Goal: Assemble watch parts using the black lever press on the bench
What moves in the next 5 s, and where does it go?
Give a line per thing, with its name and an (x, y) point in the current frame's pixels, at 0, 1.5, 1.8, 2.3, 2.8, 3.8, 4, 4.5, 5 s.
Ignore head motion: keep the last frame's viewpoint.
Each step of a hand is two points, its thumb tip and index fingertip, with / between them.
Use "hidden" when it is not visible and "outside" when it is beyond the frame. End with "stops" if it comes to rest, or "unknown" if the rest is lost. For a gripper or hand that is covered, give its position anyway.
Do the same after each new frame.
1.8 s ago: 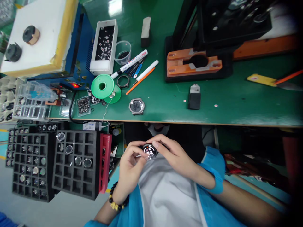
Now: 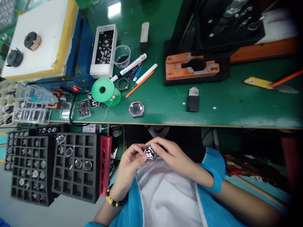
shiny dark watch case: (150, 153) (112, 171) (105, 172) (99, 176) (59, 206) (70, 218) stops
black foam compartment tray: (75, 166) (35, 193) (17, 203) (9, 200) outside outside outside outside outside
black watch case: hidden hidden (73, 161) (73, 161) (73, 161) (73, 161) (73, 161) (73, 206) (73, 203)
left hand: (185, 157)/(181, 158) (132, 154)/(128, 147) (111, 162)/(102, 155) (102, 164)/(92, 156) (92, 166)/(84, 155) (93, 168)/(86, 156) (93, 169)/(87, 157) (99, 167)/(92, 156) (102, 167)/(95, 155)
right hand: (187, 146)/(183, 149) (160, 151)/(159, 153) (153, 153)/(153, 156) (148, 157)/(147, 158) (123, 169)/(120, 168) (136, 157)/(131, 155) (134, 144)/(133, 142) (131, 149)/(131, 145) (132, 149)/(130, 143)

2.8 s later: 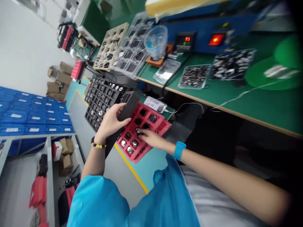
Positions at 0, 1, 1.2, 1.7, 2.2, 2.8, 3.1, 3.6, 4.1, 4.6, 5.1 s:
shiny dark watch case: (139, 131) (141, 143) (141, 143) (141, 143) (141, 143) (141, 143) hidden hidden hidden hidden hidden
black foam compartment tray: (121, 120) (108, 140) (107, 138) (106, 139) (106, 138) (109, 130) (119, 129) (141, 122) (162, 116) stops
black watch case: (152, 118) (152, 118) (152, 118) (145, 137) (146, 136) (149, 132) (151, 128) (220, 132) hidden hidden hidden
left hand: (166, 119)/(163, 106) (165, 121)/(164, 108) (165, 121)/(164, 108) (168, 123)/(167, 110) (171, 124)/(170, 111) (168, 122)/(167, 109) (176, 127)/(174, 116) (200, 133)/(198, 122) outside/(299, 176) outside outside
right hand: (176, 136)/(172, 133) (190, 134)/(185, 129) (195, 122)/(192, 119) (188, 124)/(188, 120) (189, 124)/(188, 118) (191, 123)/(189, 119) (196, 127)/(199, 124) (246, 148)/(246, 144) outside outside outside

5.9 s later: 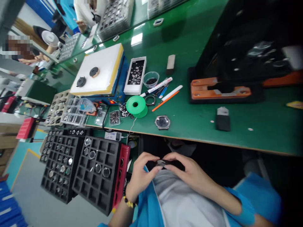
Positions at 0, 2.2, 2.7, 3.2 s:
right hand: (201, 165)/(200, 163) (211, 120)/(203, 120) (196, 115)/(196, 115) (205, 109)/(196, 112)

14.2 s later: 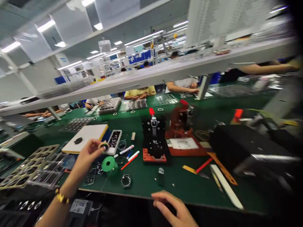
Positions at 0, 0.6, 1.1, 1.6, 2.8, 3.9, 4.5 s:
rose-gold watch case: (104, 147) (174, 172) (180, 170) (178, 177) (182, 180) (186, 176) (184, 173)
black-handled pry blade: (161, 177) (161, 177) (167, 168) (166, 174) (168, 167) (178, 170) (178, 169)
left hand: (142, 148)/(138, 146) (212, 186)/(205, 181) (194, 186)/(197, 179) (197, 189)/(198, 183) (202, 187)/(203, 183) (202, 189)/(203, 185) (202, 188)/(203, 185)
right hand: (193, 204)/(187, 200) (212, 187)/(210, 184) (218, 188)/(218, 177) (216, 187)/(214, 177) (218, 183)/(218, 180) (222, 180)/(220, 179) (221, 180)/(219, 180)

